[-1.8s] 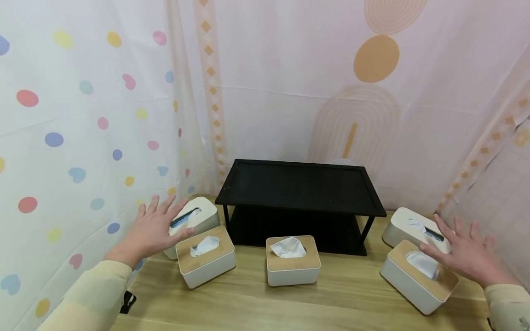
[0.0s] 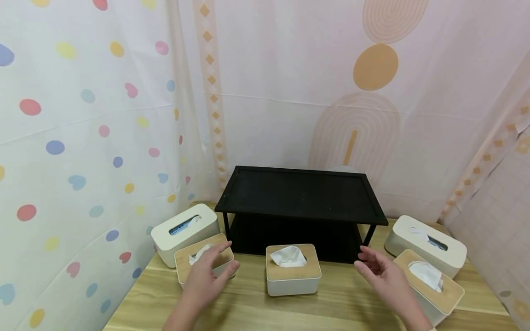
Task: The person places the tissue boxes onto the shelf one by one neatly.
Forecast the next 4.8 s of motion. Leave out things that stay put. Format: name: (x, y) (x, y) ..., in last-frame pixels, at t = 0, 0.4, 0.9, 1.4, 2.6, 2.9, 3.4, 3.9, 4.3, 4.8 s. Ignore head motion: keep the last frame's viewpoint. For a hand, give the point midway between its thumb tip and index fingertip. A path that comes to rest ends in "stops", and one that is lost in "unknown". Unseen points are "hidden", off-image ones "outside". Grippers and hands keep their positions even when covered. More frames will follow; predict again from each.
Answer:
left hand: (224, 251) (235, 257) (248, 265) (255, 273) (259, 270) (260, 266) stops
right hand: (343, 251) (333, 257) (324, 261) (313, 266) (303, 265) (302, 262) stops

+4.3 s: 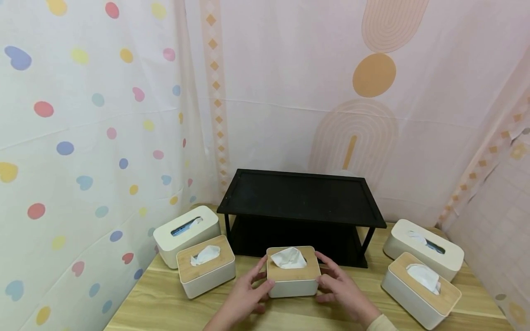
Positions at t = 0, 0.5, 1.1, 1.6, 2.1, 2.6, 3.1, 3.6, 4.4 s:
white tissue box with wooden lid: (293, 271) (294, 271) (292, 269) (291, 267) (291, 267) (289, 265) (284, 257) (281, 249) (278, 244)
left hand: (259, 265) (259, 265) (258, 261) (258, 259) (258, 258) (255, 257) (251, 249) (250, 241) (249, 236)
right hand: (304, 262) (305, 263) (304, 261) (303, 259) (302, 259) (300, 257) (295, 250) (292, 241) (288, 237)

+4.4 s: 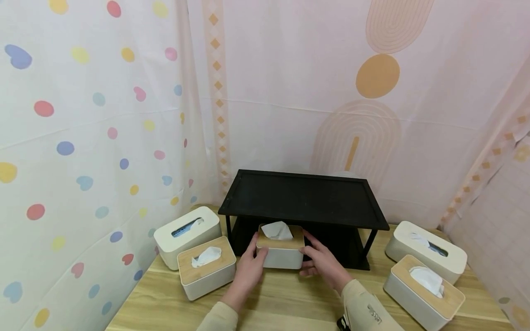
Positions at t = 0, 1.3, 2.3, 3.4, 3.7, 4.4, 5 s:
white tissue box with wooden lid: (280, 246) (277, 241) (272, 237) (257, 233) (252, 232) stops
left hand: (250, 237) (256, 248) (256, 248) (234, 239) (224, 237) (232, 238) (185, 243)
right hand: (290, 238) (285, 237) (279, 235) (265, 235) (262, 236) (263, 239) (242, 257)

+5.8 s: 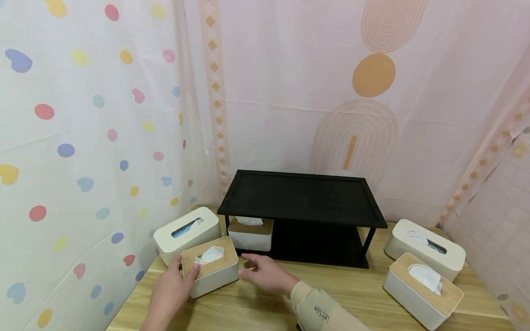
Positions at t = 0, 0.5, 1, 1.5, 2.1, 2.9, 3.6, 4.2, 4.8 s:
white tissue box with wooden lid: (210, 267) (218, 267) (219, 266) (229, 270) (271, 271) (299, 253) (299, 251) (298, 248) (298, 242)
left hand: (177, 258) (185, 257) (186, 260) (198, 264) (239, 266) (270, 246) (269, 245) (269, 244) (269, 239)
right hand: (228, 263) (229, 263) (229, 262) (239, 268) (281, 271) (307, 257) (308, 254) (305, 247) (305, 240)

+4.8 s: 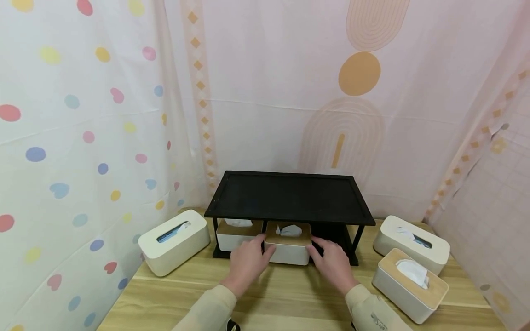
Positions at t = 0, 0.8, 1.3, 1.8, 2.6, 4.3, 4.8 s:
white tissue box with wooden lid: (411, 284) (411, 284) (411, 284) (411, 284) (411, 284) (406, 284) (384, 283)
left hand: (259, 241) (257, 247) (257, 247) (255, 247) (255, 248) (328, 288) (339, 278)
right hand: (295, 241) (293, 239) (292, 240) (291, 240) (291, 241) (407, 261) (369, 253)

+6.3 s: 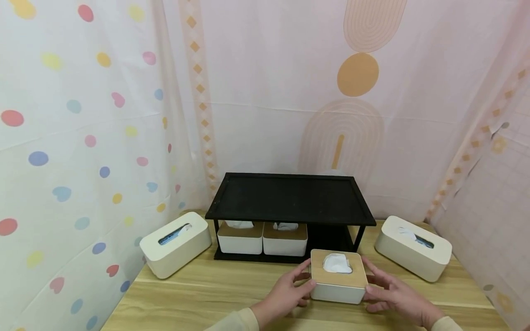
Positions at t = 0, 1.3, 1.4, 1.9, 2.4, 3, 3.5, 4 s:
white tissue box with wooden lid: (338, 275) (339, 256) (338, 254) (337, 252) (337, 252) (333, 246) (331, 242) (329, 239)
left hand: (301, 267) (303, 249) (303, 249) (306, 260) (307, 268) (303, 265) (302, 258) (302, 255)
right hand: (352, 267) (349, 251) (348, 251) (346, 254) (348, 260) (343, 257) (339, 256) (337, 254)

